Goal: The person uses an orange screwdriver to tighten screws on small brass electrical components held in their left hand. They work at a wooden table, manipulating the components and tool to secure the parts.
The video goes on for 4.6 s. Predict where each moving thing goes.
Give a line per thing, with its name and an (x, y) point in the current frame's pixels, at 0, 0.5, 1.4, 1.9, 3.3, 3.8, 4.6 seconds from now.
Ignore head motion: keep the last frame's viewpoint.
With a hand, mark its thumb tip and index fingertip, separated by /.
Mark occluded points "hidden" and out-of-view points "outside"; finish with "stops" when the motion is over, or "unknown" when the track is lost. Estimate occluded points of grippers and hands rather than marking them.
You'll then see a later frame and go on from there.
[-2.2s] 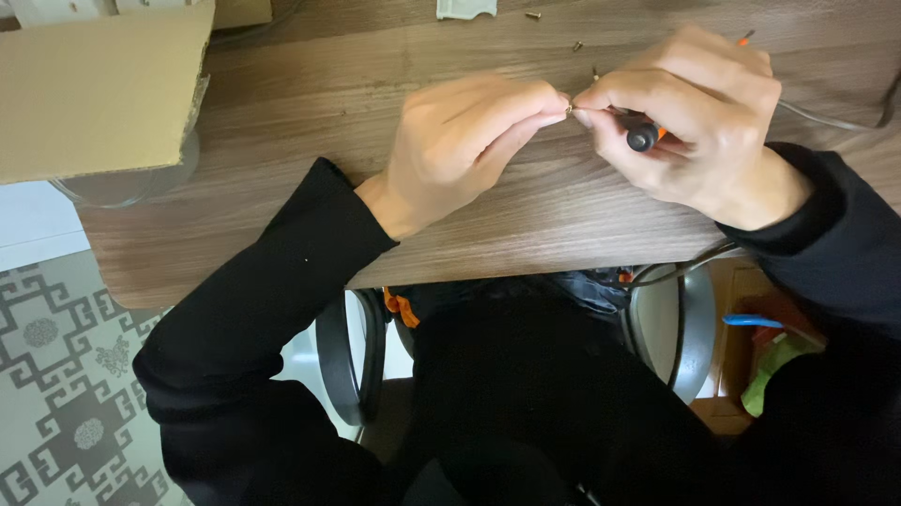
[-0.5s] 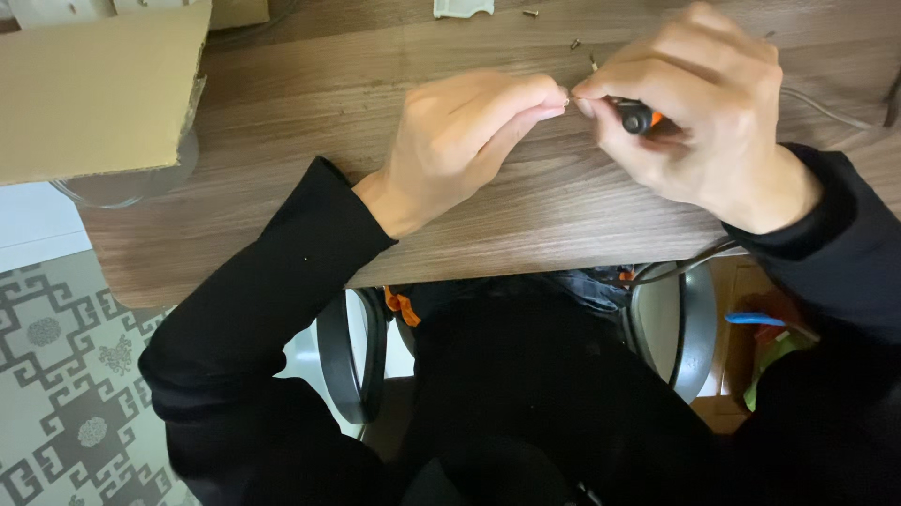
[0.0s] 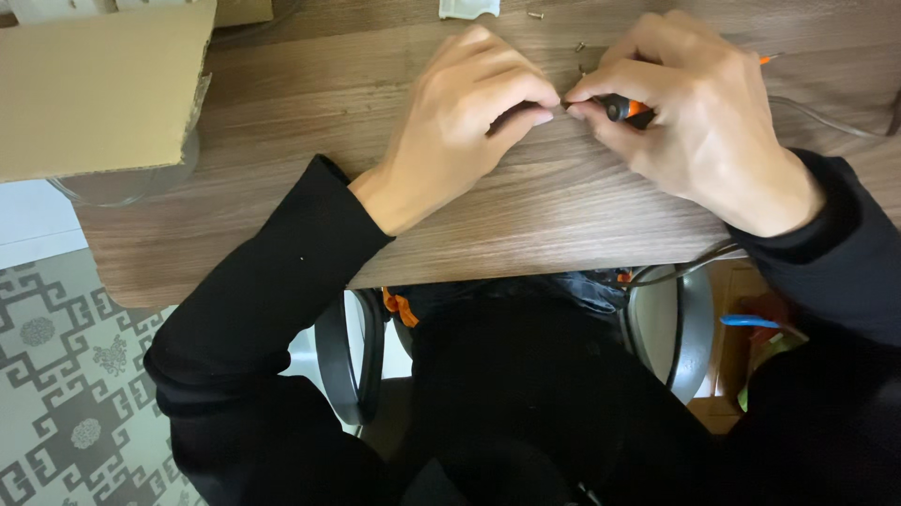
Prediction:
orange screwdriver with black cap: (662, 96) (663, 94) (657, 80) (660, 75) (673, 36) (671, 47) (639, 83)
grey two-core electrical cable: (805, 108) (801, 105) (797, 101) (803, 99) (774, 120) stops
small brass screw: (579, 48) (579, 48) (579, 48) (579, 48) (581, 45) (570, 64) (553, 94)
left hand: (553, 102)/(549, 108) (542, 91)/(536, 100) (535, 77)/(538, 89) (542, 84)/(548, 86) (536, 76)/(533, 99) (536, 78)/(531, 99) (536, 79)/(525, 100)
right hand: (576, 98)/(576, 95) (575, 92)/(577, 91) (584, 92)/(595, 77) (589, 91)/(595, 70) (592, 45)/(594, 32) (595, 47)/(606, 55) (571, 84)/(575, 82)

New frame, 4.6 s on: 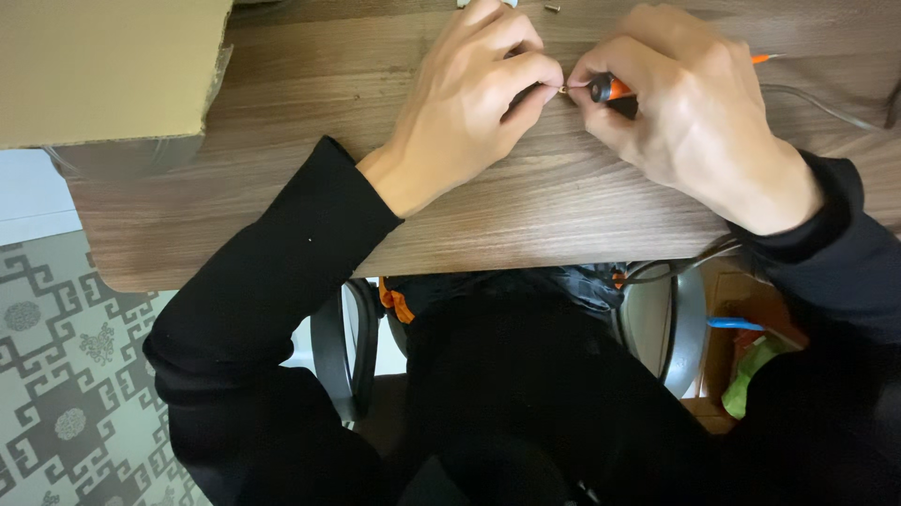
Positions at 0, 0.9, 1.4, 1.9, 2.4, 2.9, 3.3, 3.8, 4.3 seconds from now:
orange screwdriver with black cap: (650, 80) (641, 79) (637, 84) (646, 110) (648, 95) (656, 92) (637, 92) stops
grey two-core electrical cable: (809, 97) (809, 97) (809, 97) (809, 97) (809, 97) (809, 97) (802, 94) (800, 92) (792, 89)
right hand: (583, 80)/(588, 77) (571, 83)/(573, 79) (585, 82)/(572, 86) (555, 121)/(564, 110) (586, 83)/(588, 82) (590, 71)/(590, 71) (559, 80)/(562, 78) (585, 64)/(576, 73) (575, 66)/(570, 71)

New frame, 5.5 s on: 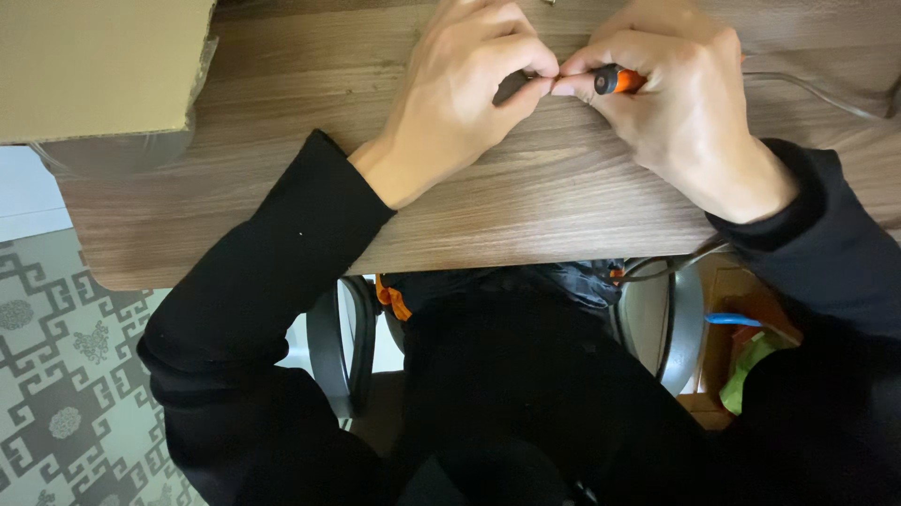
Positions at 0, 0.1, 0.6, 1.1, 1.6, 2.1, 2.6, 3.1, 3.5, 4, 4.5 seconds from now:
orange screwdriver with black cap: (636, 79) (637, 73) (640, 70) (743, 60) (695, 61) (693, 64) (686, 73) (686, 78) (673, 78) (665, 72) (704, 51)
grey two-core electrical cable: (800, 82) (799, 81) (795, 76) (630, 84) stops
right hand: (542, 85)/(574, 73) (544, 84)/(574, 74) (552, 96)/(579, 67) (874, 56)/(786, 45) (712, 40)/(705, 72) (708, 55)/(704, 57) (704, 62)/(713, 52) (659, 96)/(696, 73) (636, 64)/(648, 90) (614, 72)/(642, 59) (689, 43)/outside

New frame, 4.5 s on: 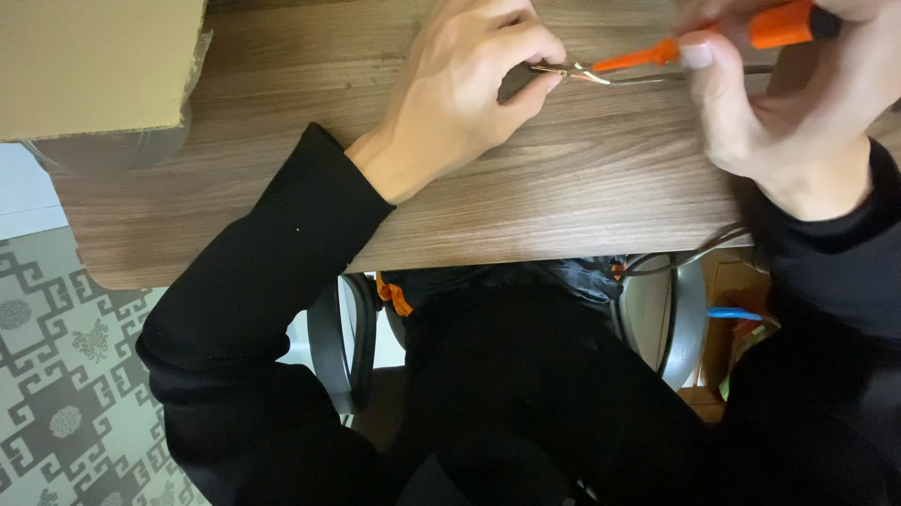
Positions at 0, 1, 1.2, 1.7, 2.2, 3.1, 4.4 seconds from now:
orange screwdriver with black cap: (711, 42) (733, 80) (737, 88) (570, 107) (562, 115) (653, 87) (629, 57)
brass plug pin: (550, 67) (548, 69) (548, 69) hidden hidden (564, 46) (551, 48)
grey two-core electrical cable: (662, 77) (662, 77) (662, 77) (765, 93) (747, 99) (793, 89) (817, 55)
small brass screw: (566, 70) (562, 73) (562, 73) hidden hidden (573, 49) hidden
left hand: (552, 64)/(548, 69) (534, 30)/(546, 36) (516, 1)/(507, 23) outside/(465, 27) outside/(461, 28) (543, 49)/(540, 45) (552, 39)/(547, 51)

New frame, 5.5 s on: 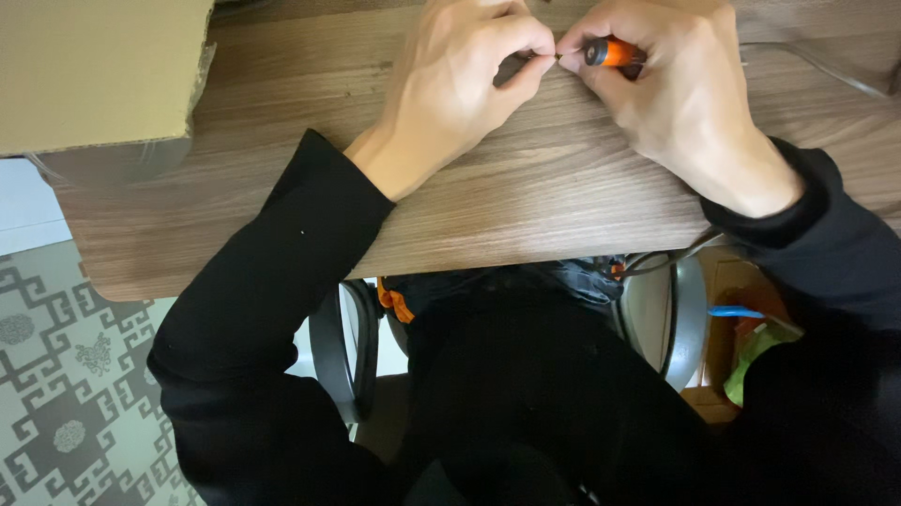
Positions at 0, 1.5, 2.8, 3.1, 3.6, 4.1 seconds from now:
grey two-core electrical cable: (791, 49) (794, 30) stops
right hand: (566, 43)/(564, 51) (548, 50)/(561, 49) (580, 44)/(574, 60) (572, 43)/(573, 55) (573, 42)/(574, 58) (572, 52)/(573, 59)

